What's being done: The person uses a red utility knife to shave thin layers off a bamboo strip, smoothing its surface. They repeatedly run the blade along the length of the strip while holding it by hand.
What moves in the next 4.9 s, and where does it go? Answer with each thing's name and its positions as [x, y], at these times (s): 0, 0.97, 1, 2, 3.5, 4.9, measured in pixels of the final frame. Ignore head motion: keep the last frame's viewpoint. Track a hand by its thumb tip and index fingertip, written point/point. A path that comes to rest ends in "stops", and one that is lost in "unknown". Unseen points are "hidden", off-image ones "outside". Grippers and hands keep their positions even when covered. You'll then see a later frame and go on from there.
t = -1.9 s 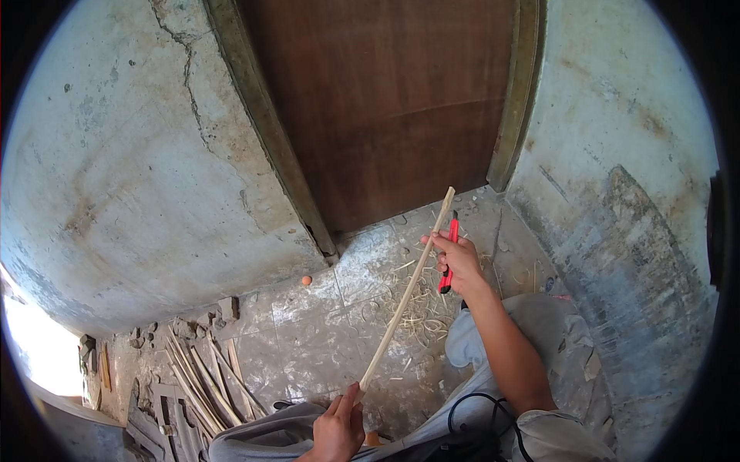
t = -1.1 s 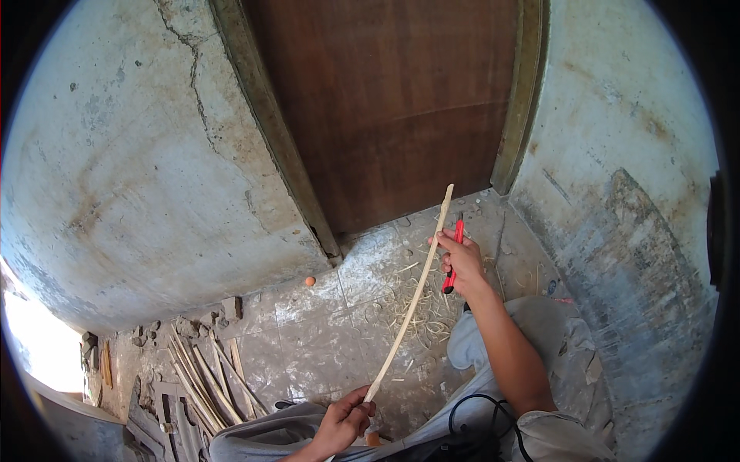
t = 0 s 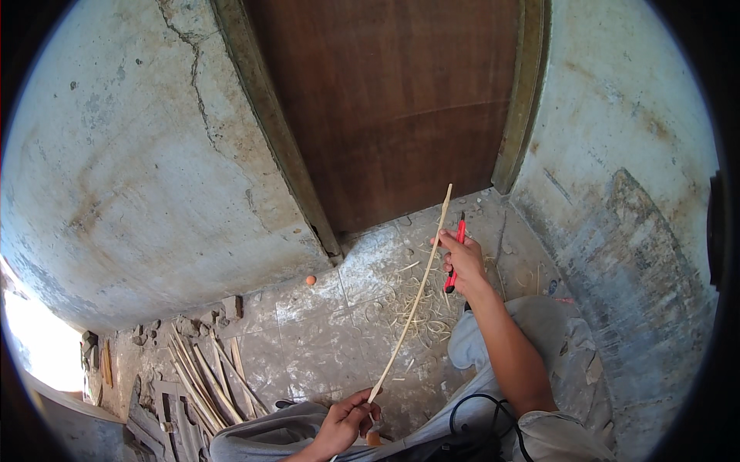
long bamboo strip: [409, 316] [411, 317] [412, 317] [381, 317] [353, 326] [381, 323]
red utility knife: [457, 253] [459, 251] [460, 250] [431, 250] [372, 347] [411, 277]
left hand: [366, 405]/[379, 391] [367, 402]/[381, 391] [367, 403]/[380, 391] [351, 386]/[373, 388] [342, 362]/[363, 367] [358, 386]/[376, 397]
right hand: [441, 232]/[438, 234] [443, 229]/[440, 233] [444, 229]/[441, 233] [420, 254]/[424, 249] [368, 351]/[364, 336] [405, 277]/[407, 270]

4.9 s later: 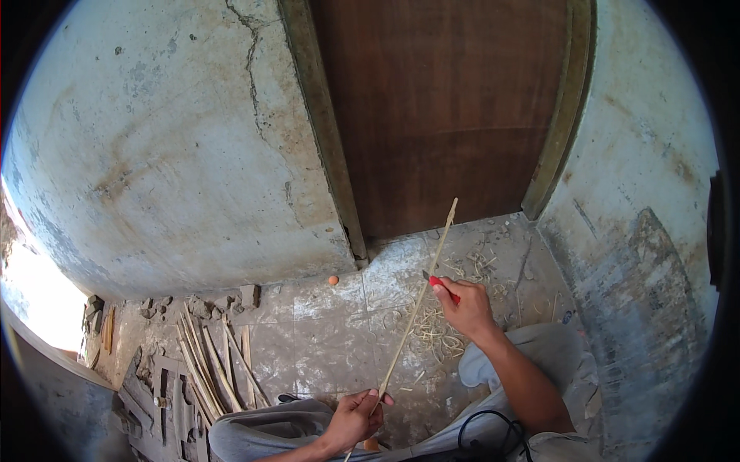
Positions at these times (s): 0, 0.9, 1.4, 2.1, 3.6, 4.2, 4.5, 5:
long bamboo strip: [407, 330] [385, 321] [383, 320] [379, 343] [386, 337] stops
red utility knife: [443, 289] [397, 352] [392, 356] [389, 362] [398, 348] [392, 359] stops
left hand: [374, 390]/[390, 403] [376, 378]/[383, 382] [376, 385]/[368, 390] [377, 382]/[371, 391] [378, 386]/[376, 389] [376, 383]/[373, 388] [374, 385]/[371, 389] [365, 378]/[375, 382]
right hand: [437, 289]/[439, 282] [394, 359]/[395, 347] [391, 362]/[393, 349] [391, 362]/[393, 349] [397, 352]/[398, 343] [391, 366]/[394, 350] stops

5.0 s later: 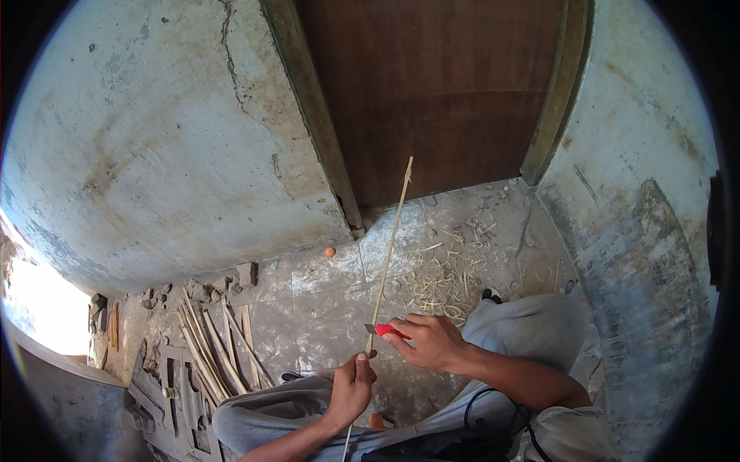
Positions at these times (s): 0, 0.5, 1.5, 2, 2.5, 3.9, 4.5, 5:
long bamboo strip: [377, 308] [374, 307] [395, 312] [372, 303] [374, 304] [383, 299] [383, 299] [410, 306]
red utility knife: [390, 331] [385, 339] [421, 281] [390, 331] [387, 335] [397, 321] [396, 316] [444, 260]
left hand: [363, 354]/[374, 358] [362, 351]/[373, 358] [377, 367]/[383, 370] [362, 349]/[373, 353] [366, 350]/[374, 355] [370, 357]/[378, 358] [370, 358]/[379, 360] [383, 377]/[388, 374]
right hand: [389, 339]/[392, 327] [384, 346]/[387, 334] [415, 288]/[419, 278] [389, 338]/[390, 325] [387, 343]/[390, 328] [396, 329]/[400, 315] [395, 323]/[401, 310] [436, 265]/[440, 257]

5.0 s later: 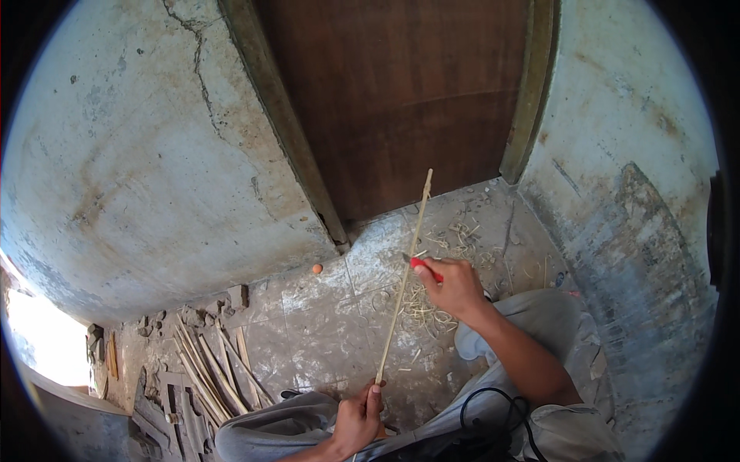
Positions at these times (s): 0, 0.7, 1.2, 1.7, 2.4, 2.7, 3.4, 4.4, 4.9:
long bamboo strip: [395, 315] [366, 309] [396, 316] [395, 312] [396, 307] [397, 308] [395, 317] [346, 356] [359, 353]
red utility knife: [424, 268] [383, 335] [427, 269] [425, 279] [426, 270] [429, 265] [440, 247] [466, 245] [438, 271]
left hand: [376, 387]/[381, 384] [358, 364]/[369, 365] [376, 380]/[383, 381] [372, 379]/[384, 380] [371, 381]/[384, 384] [372, 382]/[383, 383] [356, 403]/[369, 406] outside [294, 461]/[300, 454]
right hand: [417, 274]/[421, 265] [382, 344]/[384, 328] [423, 271]/[428, 266] [420, 278]/[422, 272] [421, 272]/[426, 264] [424, 269]/[429, 259] [438, 246]/[442, 238] [460, 239]/[462, 234] [422, 282]/[428, 264]

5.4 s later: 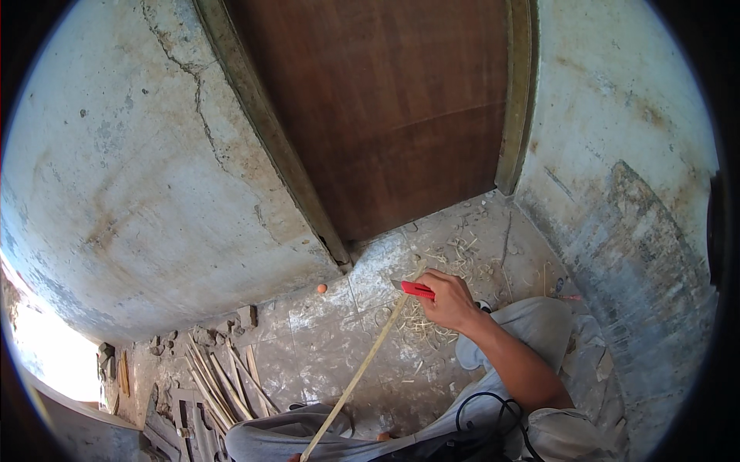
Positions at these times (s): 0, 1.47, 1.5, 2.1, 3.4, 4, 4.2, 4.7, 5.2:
long bamboo strip: [360, 372] [343, 374] [344, 373] [276, 344] [381, 187] [387, 219] [391, 225] [366, 238] [362, 238]
red utility knife: [417, 290] [430, 274] [434, 272] [397, 311] [401, 287] [400, 285] [406, 278] [384, 279] [368, 329]
left hand: outside/[300, 454] [264, 456]/[268, 446] [263, 455]/[266, 445] [251, 354]/[255, 349] [373, 356]/[379, 356] [349, 359]/[366, 370] [347, 357]/[365, 370] [340, 355]/[358, 365] [339, 354]/[353, 361]
right hand: [418, 292]/[419, 286] [414, 291]/[419, 298] [416, 289]/[421, 295] [373, 332]/[381, 311] [367, 285]/[371, 278] [372, 284]/[374, 283] [378, 279]/[377, 278] [376, 286]/[378, 276] [366, 336]/[368, 319]

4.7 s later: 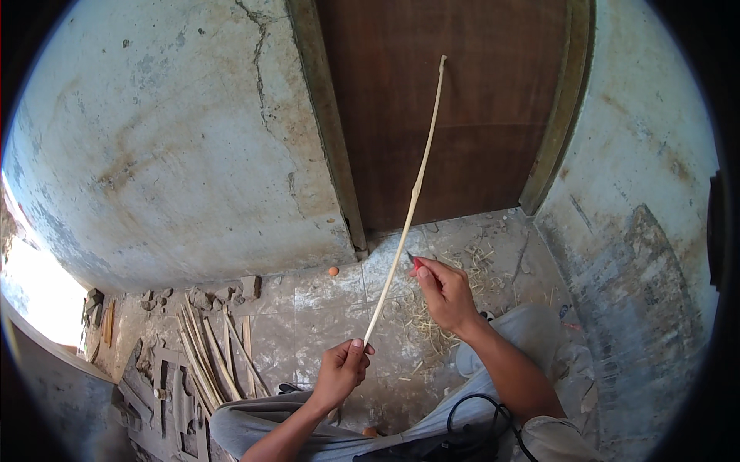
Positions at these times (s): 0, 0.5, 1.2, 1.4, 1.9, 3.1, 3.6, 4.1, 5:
long bamboo strip: [408, 225] [404, 225] [405, 225] [406, 226] [424, 234] [444, 241] [434, 246] [447, 246] [448, 262]
red utility knife: [422, 269] [396, 318] [394, 315] [395, 313] [431, 272] [473, 237] [481, 246] [485, 243] [479, 241]
left hand: [360, 340]/[375, 354] [360, 339]/[370, 349] [361, 341]/[369, 352] [363, 342]/[370, 353] [374, 357]/[380, 368] [362, 355]/[359, 359] [347, 349]/[343, 351] stops
right hand: [415, 274]/[415, 265] [393, 324]/[396, 308] [391, 324]/[398, 305] [392, 320]/[401, 302] [427, 272]/[432, 262] [468, 238]/[477, 227] [455, 247]/[465, 235] [465, 242]/[473, 239] [464, 245]/[464, 250]

